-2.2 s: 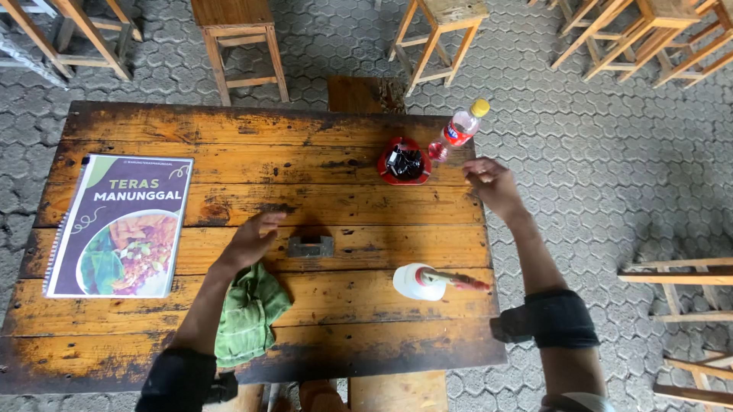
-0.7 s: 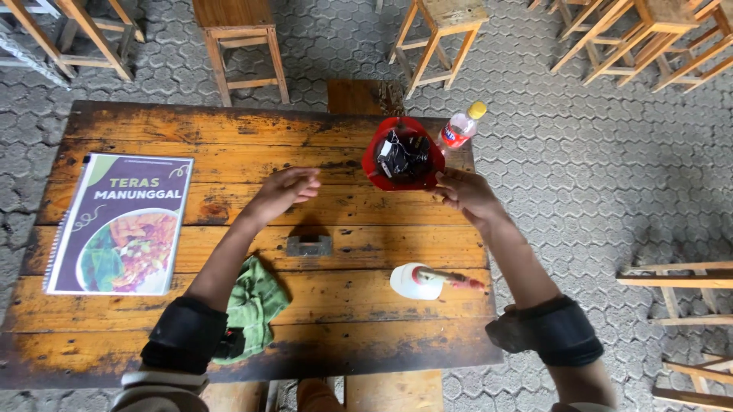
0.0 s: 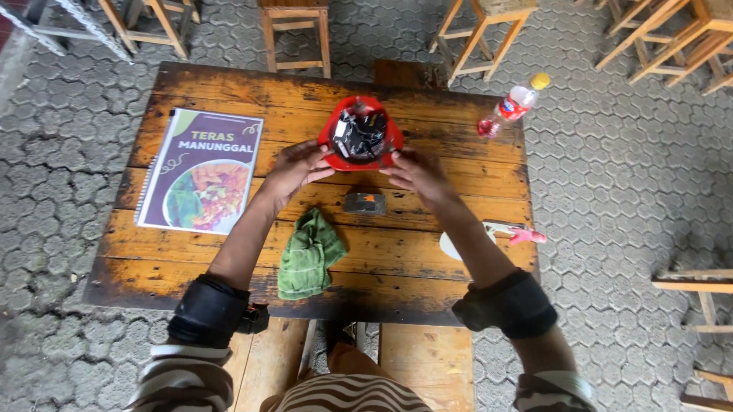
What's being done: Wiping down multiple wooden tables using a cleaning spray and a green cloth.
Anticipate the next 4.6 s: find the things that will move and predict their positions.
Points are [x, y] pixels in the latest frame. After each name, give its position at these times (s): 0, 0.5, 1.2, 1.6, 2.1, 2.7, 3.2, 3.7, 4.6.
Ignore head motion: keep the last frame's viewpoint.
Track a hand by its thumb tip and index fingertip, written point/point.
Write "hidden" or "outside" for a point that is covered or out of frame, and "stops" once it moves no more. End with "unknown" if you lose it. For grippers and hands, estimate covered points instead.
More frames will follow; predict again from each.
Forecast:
red ashtray: [361, 134] [311, 185] [306, 191] [301, 178] [301, 178] [301, 178] [301, 178] [310, 171] [270, 166]
purple spiral-bound menu: [202, 171] [202, 171] [202, 171] [180, 146] [171, 129] [175, 124] [192, 143] stops
dark table number stand: [364, 203] [364, 203] [364, 203] [364, 203] [364, 203] [364, 203] [364, 203] [364, 203] [363, 232]
left hand: [324, 149]/[330, 145] [282, 193]/[290, 192] [282, 205]/[276, 197] [240, 221]/[209, 195] [242, 196]/[212, 177] [239, 188]/[211, 171] [297, 213]/[259, 173] [314, 200]/[276, 154] [345, 242]/[344, 215]
right hand: [393, 151]/[394, 149] [334, 203]/[334, 199] [328, 210]/[332, 207] [305, 225]/[325, 208] [273, 251]/[304, 201] [277, 264]/[302, 211] [275, 268]/[303, 214] [299, 262]/[319, 228] [362, 244]/[374, 220]

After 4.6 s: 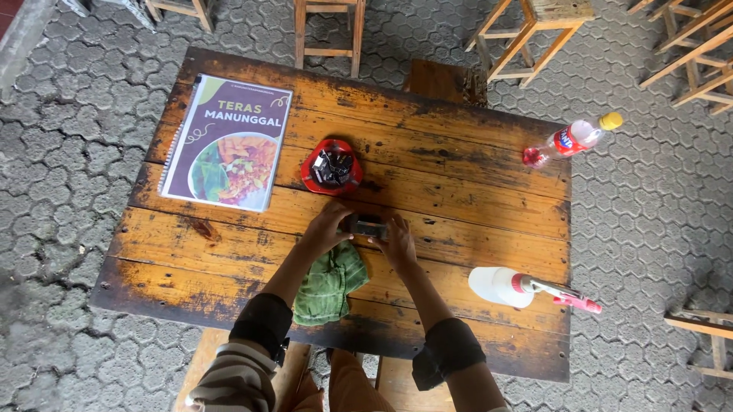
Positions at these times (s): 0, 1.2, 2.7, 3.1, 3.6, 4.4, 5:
Fanta bottle with yellow cap: [569, 141] [569, 141] [375, 143] [382, 144] stops
dark table number stand: [366, 227] [328, 206] stops
left hand: [351, 238]/[351, 211] [318, 223]/[308, 206] [289, 227]/[279, 210] [287, 227]/[277, 211] [289, 223]/[278, 207] [307, 236]/[295, 221] [434, 250]/[436, 219]
right hand: [368, 241]/[381, 216] [601, 177]/[616, 155] [386, 139]/[379, 123] [386, 134]/[377, 99] [409, 117]/[412, 71] [545, 247]/[547, 226] [500, 275]/[510, 256]

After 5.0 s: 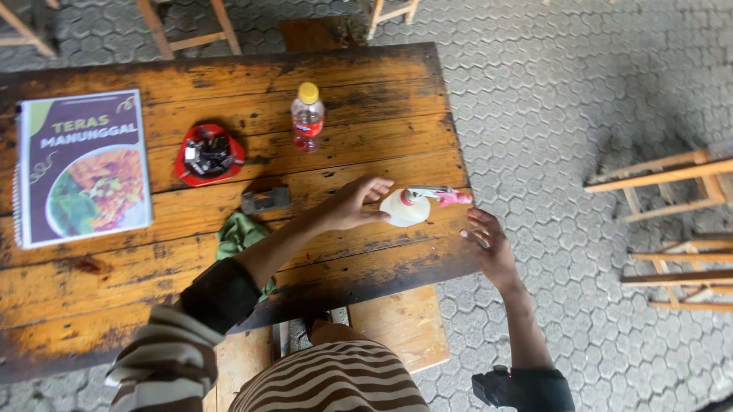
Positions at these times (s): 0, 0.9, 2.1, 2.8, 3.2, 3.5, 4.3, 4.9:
white spray bottle with pink nozzle: [410, 204] [359, 238] [153, 355] outside [315, 406] [383, 394] [391, 345] [375, 348]
green cloth: [242, 243] [242, 243] [374, 263] [515, 392] [582, 395] [663, 390] [626, 290] [568, 272]
left hand: [389, 219]/[389, 186] [373, 228]/[382, 210] [179, 336]/[145, 308] [229, 380]/[249, 343] [306, 367]/[318, 334] [403, 310]/[398, 303] [387, 265]/[383, 275] [367, 274]/[353, 283]
right hand: [463, 235]/[473, 214] [398, 242]/[400, 230] [374, 261]/[382, 240] [568, 398]/[534, 358] [634, 401]/[596, 363] [718, 399]/[675, 359] [674, 283]/[620, 248] [596, 259]/[553, 235]

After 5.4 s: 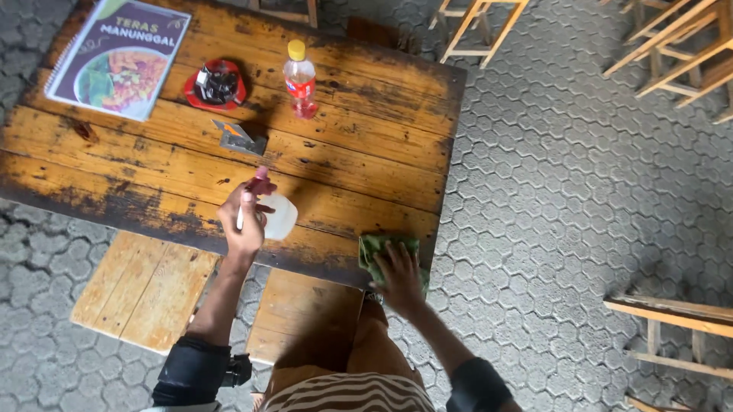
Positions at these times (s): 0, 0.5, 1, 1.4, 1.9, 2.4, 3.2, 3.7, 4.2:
white spray bottle with pink nozzle: [268, 211] [263, 197] [271, 194] [269, 208] [270, 215] [271, 214] [272, 215] [279, 220] [279, 220]
green cloth: [391, 261] [426, 189] [382, 201] [407, 225] [365, 189] [389, 235] [368, 270] [372, 181] [386, 254]
left hand: [248, 187]/[265, 171] [251, 190]/[249, 181] [264, 190]/[263, 184] [264, 207]/[260, 203] [267, 213]/[271, 218] [270, 211]/[272, 217] [272, 213]/[272, 215] [280, 214]/[278, 216] [278, 216]/[276, 211]
right hand: [369, 285]/[374, 252] [405, 195]/[411, 174] [361, 220]/[361, 194] [395, 243]/[392, 218] [347, 204]/[345, 182] [384, 258]/[369, 231] [372, 296]/[351, 278] [352, 194]/[351, 172] [383, 277]/[368, 260]

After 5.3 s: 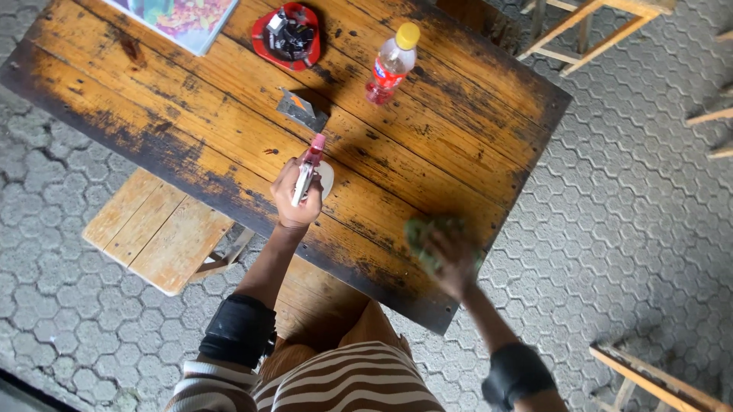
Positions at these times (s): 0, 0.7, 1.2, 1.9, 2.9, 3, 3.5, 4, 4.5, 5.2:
white spray bottle with pink nozzle: [314, 177] [240, 66] [263, 99] [373, 115] [361, 87] [358, 88] [362, 104] [362, 108] [380, 133] [340, 194]
green cloth: [441, 245] [326, 185] [428, 173] [439, 198] [418, 175] [418, 169] [492, 90] [492, 67] [425, 201] [508, 106]
left hand: [311, 178]/[312, 159] [240, 55]/[241, 47] [266, 92]/[262, 86] [367, 98]/[365, 74] [351, 86]/[362, 62] [349, 85]/[359, 63] [360, 102]/[356, 88] [358, 112]/[352, 98] [384, 132]/[383, 104] [337, 200]/[357, 175]
right hand: [418, 253]/[421, 233] [304, 208]/[302, 181] [407, 174]/[415, 153] [417, 215]/[422, 193] [402, 201]/[409, 172] [402, 191]/[410, 162] [479, 91]/[492, 75] [464, 74]/[478, 51] [412, 221]/[410, 198] [492, 113]/[501, 97]

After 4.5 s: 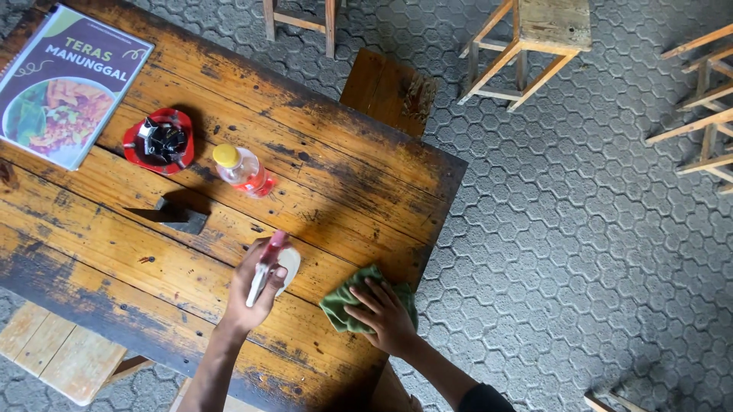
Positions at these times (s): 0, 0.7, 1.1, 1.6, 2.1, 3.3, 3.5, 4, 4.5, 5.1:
white spray bottle with pink nozzle: [276, 268] [260, 318] [258, 327] [230, 286] [239, 286] [225, 296] [220, 298] [213, 305] [224, 307] [229, 297]
green cloth: [365, 302] [447, 191] [388, 173] [383, 264] [403, 144] [364, 150] [352, 200] [398, 233] [348, 211] [423, 211]
left hand: [278, 268]/[281, 235] [264, 318]/[270, 300] [255, 301]/[267, 283] [215, 298]/[231, 269] [228, 298]/[240, 274] [207, 315]/[220, 284] [201, 314]/[218, 284] [194, 322]/[209, 291] [207, 319]/[219, 292] [210, 315]/[220, 277]
right hand: [355, 324]/[346, 304] [432, 198]/[437, 183] [369, 190]/[365, 167] [380, 286]/[364, 266] [383, 155]/[387, 135] [349, 169]/[343, 148] [340, 222]/[325, 201] [394, 253]/[384, 233] [332, 232]/[323, 206] [413, 227]/[412, 207]

